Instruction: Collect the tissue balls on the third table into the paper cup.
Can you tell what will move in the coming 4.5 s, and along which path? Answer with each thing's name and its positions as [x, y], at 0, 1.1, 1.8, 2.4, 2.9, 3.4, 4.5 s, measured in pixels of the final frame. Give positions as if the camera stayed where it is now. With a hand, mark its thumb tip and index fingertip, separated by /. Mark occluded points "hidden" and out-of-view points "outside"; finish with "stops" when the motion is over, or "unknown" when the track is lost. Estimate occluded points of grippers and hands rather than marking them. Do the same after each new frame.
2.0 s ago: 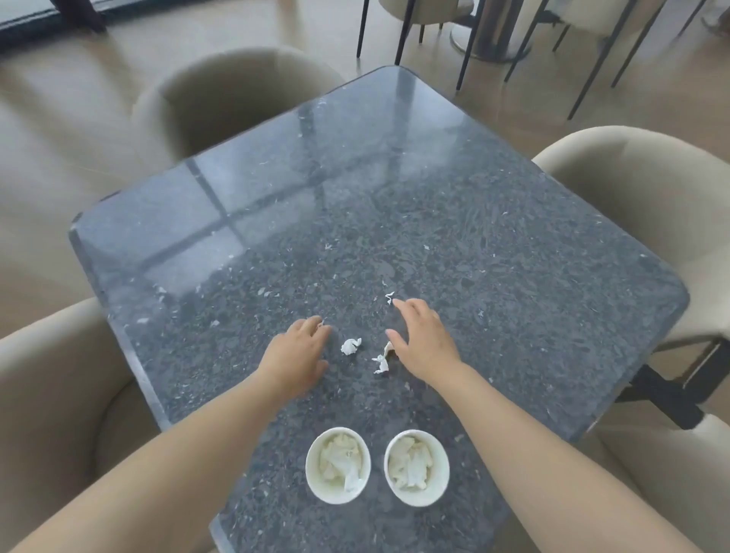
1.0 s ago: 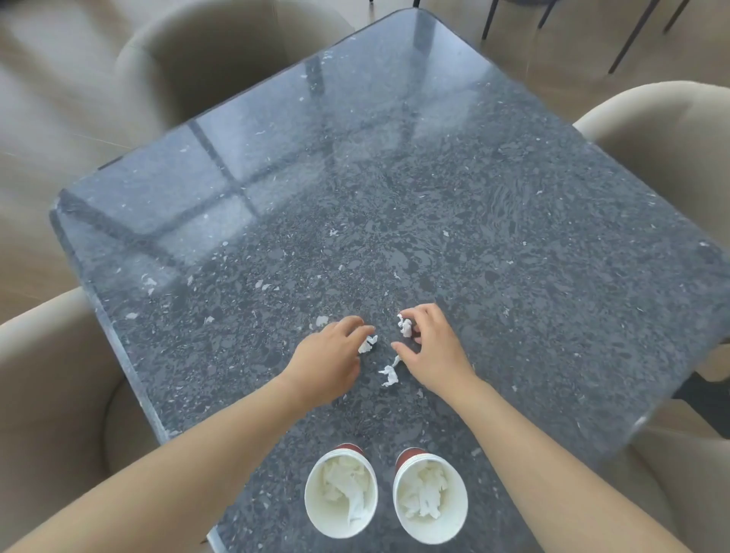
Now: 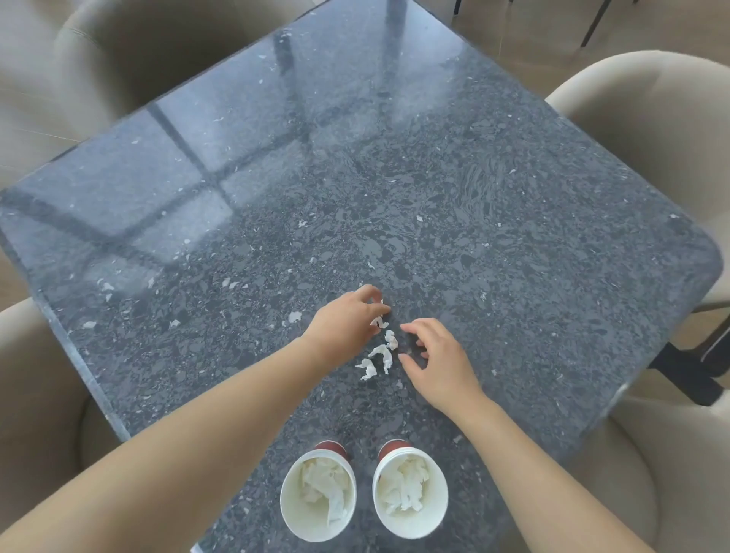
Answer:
crumpled white tissue ball: [378, 323] [382, 453] hidden hidden hidden hidden hidden
crumpled white tissue wad: [391, 339] [432, 421] [422, 490] hidden hidden hidden hidden
twisted white tissue strip: [382, 355] [433, 450] [411, 529] hidden hidden hidden hidden
crumpled white tissue piece: [366, 368] [366, 368] [366, 368] [366, 368] [366, 368] [369, 379] [336, 435]
tiny white tissue scrap: [382, 303] [400, 471] hidden hidden hidden hidden hidden
left hand: [378, 321]/[389, 304] [396, 468]/[397, 465] [362, 504]/[369, 475] [278, 463]/[291, 444] [339, 388]/[350, 367] [367, 372]/[368, 366] [345, 460]/[341, 454]
right hand: [401, 354]/[399, 327] [439, 425]/[436, 414] [416, 503]/[418, 478] [349, 473]/[341, 452] [395, 386]/[394, 362] [384, 363]/[386, 355] [421, 468]/[425, 474]

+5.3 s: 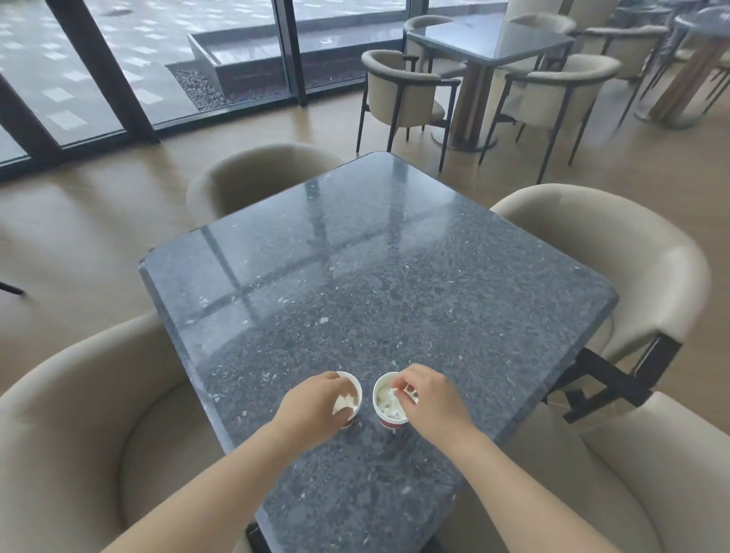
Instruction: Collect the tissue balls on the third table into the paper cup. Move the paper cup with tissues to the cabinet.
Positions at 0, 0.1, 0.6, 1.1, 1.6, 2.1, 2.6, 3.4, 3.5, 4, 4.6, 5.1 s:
stack of red paper cups: [348, 398] [348, 398] [345, 394] [356, 408] [358, 428] [314, 543] outside hidden hidden hidden outside outside
stack of red paper cups: [391, 401] [391, 401] [394, 399] [404, 405] [402, 430] outside outside hidden hidden hidden hidden outside
left hand: [351, 403]/[355, 388] [350, 401]/[354, 386] [347, 416]/[355, 399] [344, 420]/[362, 401] [348, 431]/[368, 417] [300, 551]/[329, 540] outside unknown
right hand: [399, 389]/[396, 390] [404, 385]/[394, 388] [395, 422]/[387, 406] [417, 418]/[405, 414] [409, 442]/[401, 428] outside outside unknown

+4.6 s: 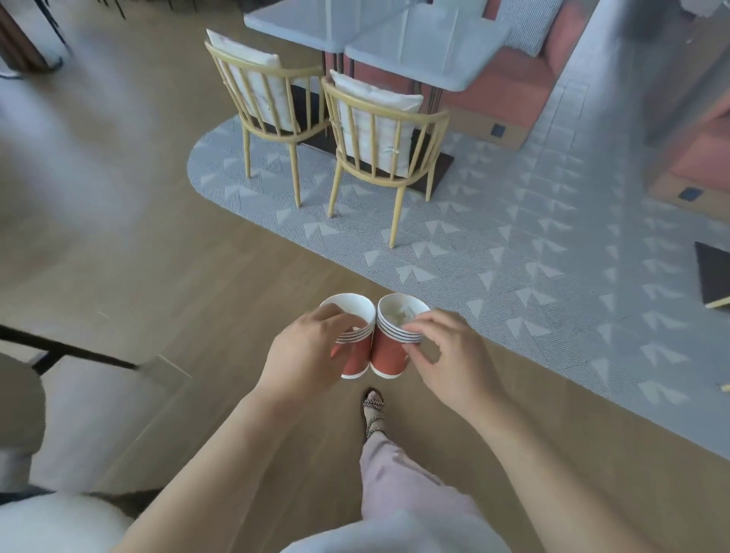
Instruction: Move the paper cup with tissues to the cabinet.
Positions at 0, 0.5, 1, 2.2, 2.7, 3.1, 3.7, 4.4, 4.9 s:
stack of red paper cups: [350, 333] [290, 145] [160, 63] outside outside outside outside outside outside
stack of red paper cups: [397, 334] [322, 143] [188, 60] outside outside outside outside outside outside
left hand: [341, 345]/[361, 326] [286, 154]/[296, 140] [159, 73]/[166, 59] outside outside outside outside outside outside
right hand: [408, 346]/[403, 329] [332, 151]/[325, 140] [198, 67]/[190, 59] outside outside outside outside outside outside

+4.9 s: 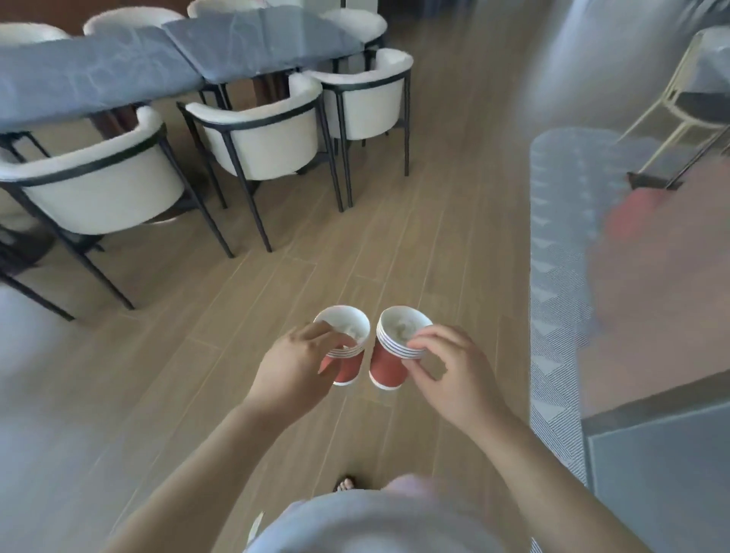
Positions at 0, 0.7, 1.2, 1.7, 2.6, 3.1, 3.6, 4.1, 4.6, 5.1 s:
stack of red paper cups: [344, 343] [436, 119] [444, 56] [462, 17] outside outside outside outside outside outside
stack of red paper cups: [398, 347] [463, 120] [462, 57] [476, 17] outside outside outside outside outside outside
left hand: [329, 367]/[348, 347] [431, 125]/[438, 119] [440, 60]/[446, 56] [459, 21]/[464, 15] outside outside outside outside outside outside
right hand: [410, 361]/[410, 347] [468, 124]/[467, 118] [465, 61]/[465, 56] [479, 20]/[479, 16] outside outside outside outside outside outside

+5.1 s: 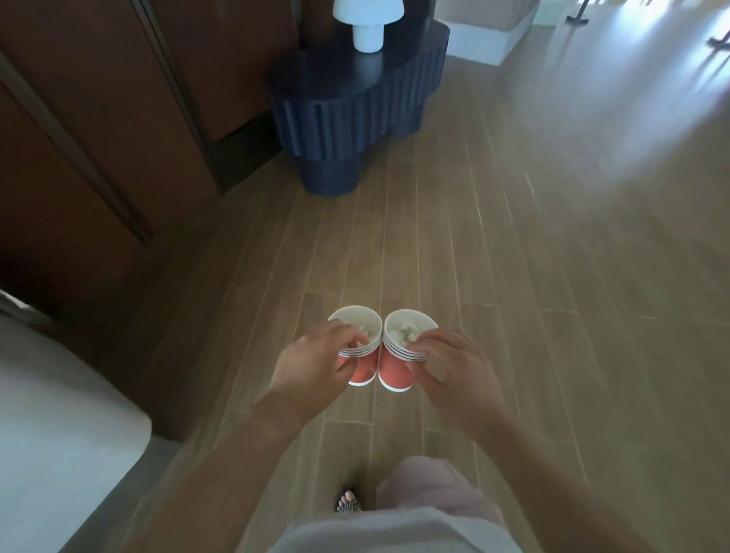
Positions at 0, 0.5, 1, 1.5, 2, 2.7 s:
stack of red paper cups: [358, 343] [384, 151] [383, 69] [378, 34] [375, 21] [332, 37]
stack of red paper cups: [406, 349] [412, 152] [403, 74] [396, 37] [390, 21] [344, 35]
left hand: [350, 363]/[364, 344] [379, 158]/[388, 148] [381, 74]/[385, 67] [378, 35]/[381, 32] [376, 26]/[378, 24] [336, 39]/[336, 39]
right hand: [415, 366]/[409, 348] [419, 160]/[416, 150] [409, 79]/[406, 71] [400, 42]/[397, 34] [396, 26]/[392, 22] [348, 37]/[348, 37]

